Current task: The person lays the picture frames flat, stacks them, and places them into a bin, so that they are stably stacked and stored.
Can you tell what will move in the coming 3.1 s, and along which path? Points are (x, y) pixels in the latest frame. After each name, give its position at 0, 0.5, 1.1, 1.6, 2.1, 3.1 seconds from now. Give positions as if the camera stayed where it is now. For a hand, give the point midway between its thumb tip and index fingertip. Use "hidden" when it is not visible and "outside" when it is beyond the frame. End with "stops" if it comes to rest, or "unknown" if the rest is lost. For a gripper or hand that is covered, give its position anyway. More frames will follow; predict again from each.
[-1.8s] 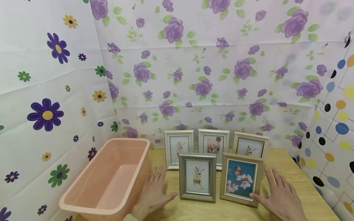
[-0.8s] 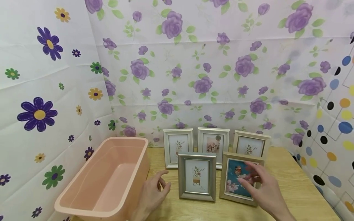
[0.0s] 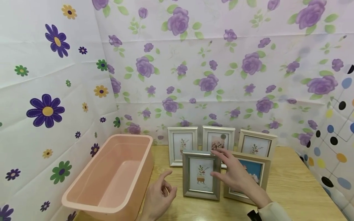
gray metallic picture frame with plant print: (201, 175) (200, 177) (197, 178) (196, 183) (197, 187) (202, 192)
left hand: (173, 178) (169, 179) (168, 176) (174, 179) (174, 181) (175, 187)
right hand: (208, 160) (205, 159) (210, 163) (216, 173) (218, 182) (220, 190)

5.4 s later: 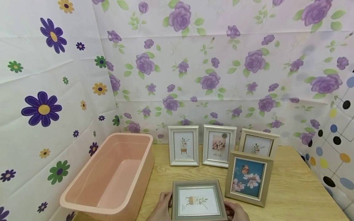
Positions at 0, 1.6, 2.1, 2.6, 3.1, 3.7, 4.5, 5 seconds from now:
left hand: (174, 202) (174, 201) (174, 200) (174, 200) (175, 199) (175, 199) (180, 198) (182, 198)

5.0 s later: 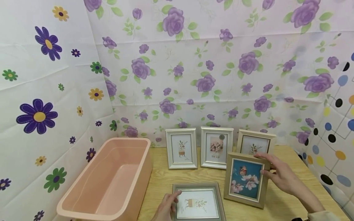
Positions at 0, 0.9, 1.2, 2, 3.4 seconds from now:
gold picture frame with blue floral print: (246, 179) (245, 170) (238, 174) (213, 187) (205, 193)
left hand: (181, 202) (183, 196) (182, 194) (186, 186) (178, 198)
right hand: (252, 161) (261, 164) (255, 170) (234, 184) (221, 193)

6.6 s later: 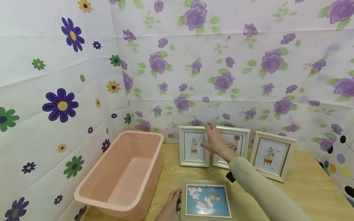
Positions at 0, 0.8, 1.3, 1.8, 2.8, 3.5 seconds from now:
white picture frame with plant print: (194, 146) (193, 148) (193, 145) (201, 150) (212, 183) (214, 187)
left hand: (183, 200) (183, 198) (181, 190) (180, 178) (185, 179) (184, 181)
right hand: (200, 132) (199, 132) (203, 132) (221, 143) (236, 181) (237, 190)

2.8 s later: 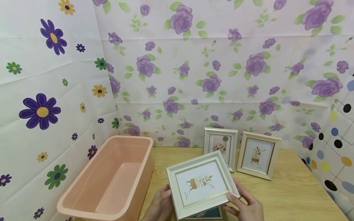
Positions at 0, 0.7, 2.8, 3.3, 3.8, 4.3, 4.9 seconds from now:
white picture frame with plant print: (202, 184) (204, 189) (198, 201) stops
left hand: (175, 182) (174, 184) (175, 202) (175, 202) stops
right hand: (225, 181) (226, 190) unknown

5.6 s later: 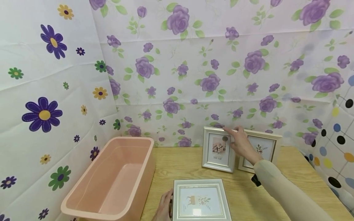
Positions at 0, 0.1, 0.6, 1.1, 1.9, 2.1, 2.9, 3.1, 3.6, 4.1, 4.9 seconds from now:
silver-white picture frame with pink bouquet print: (219, 150) (219, 150) (218, 150) (218, 147) (217, 153) (217, 158) (211, 179) (208, 182) (207, 182) (208, 183) (205, 189)
left hand: (175, 200) (175, 200) (175, 202) (175, 201) (175, 202) (176, 202) (176, 179) (180, 178) (178, 177) (177, 180) (181, 193)
right hand: (225, 135) (225, 134) (226, 134) (231, 136) (239, 152) (240, 160) (235, 182) (234, 183) (232, 183) (232, 184) (226, 192)

